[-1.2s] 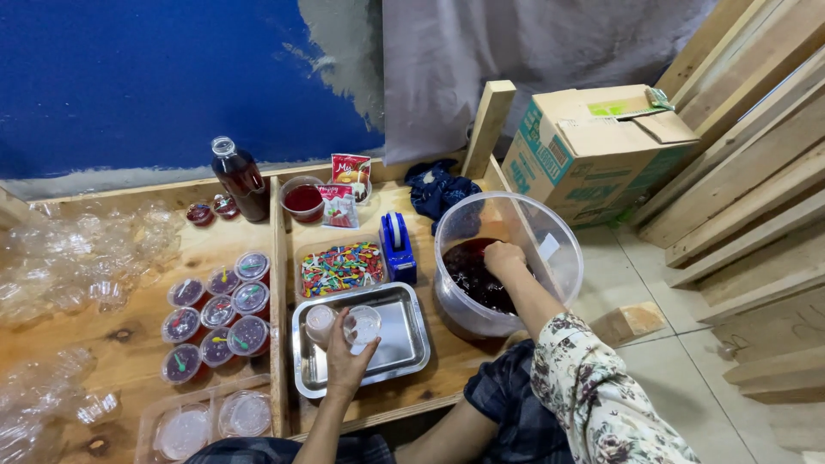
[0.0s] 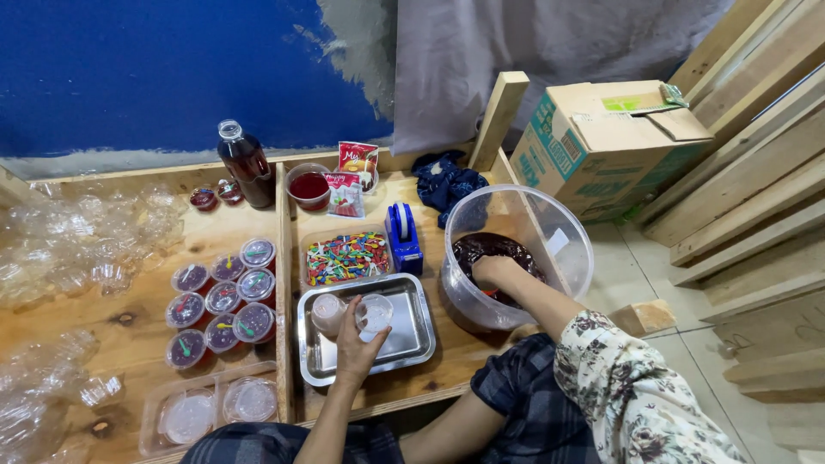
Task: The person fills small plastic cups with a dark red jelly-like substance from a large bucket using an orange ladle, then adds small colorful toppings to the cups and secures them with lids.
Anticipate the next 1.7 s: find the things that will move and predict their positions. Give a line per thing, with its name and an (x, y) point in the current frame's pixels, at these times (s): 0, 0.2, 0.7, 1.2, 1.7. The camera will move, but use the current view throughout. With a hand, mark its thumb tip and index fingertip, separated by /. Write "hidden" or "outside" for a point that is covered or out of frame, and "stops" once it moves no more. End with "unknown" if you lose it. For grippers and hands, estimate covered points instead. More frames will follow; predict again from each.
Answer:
orange ladle: (490, 293) (494, 286) (502, 271) (500, 268) (497, 264)
right hand: (495, 280)/(490, 283) (475, 265)/(475, 274) (510, 258)/(510, 263) (463, 268)/(467, 270) (499, 252)/(496, 260)

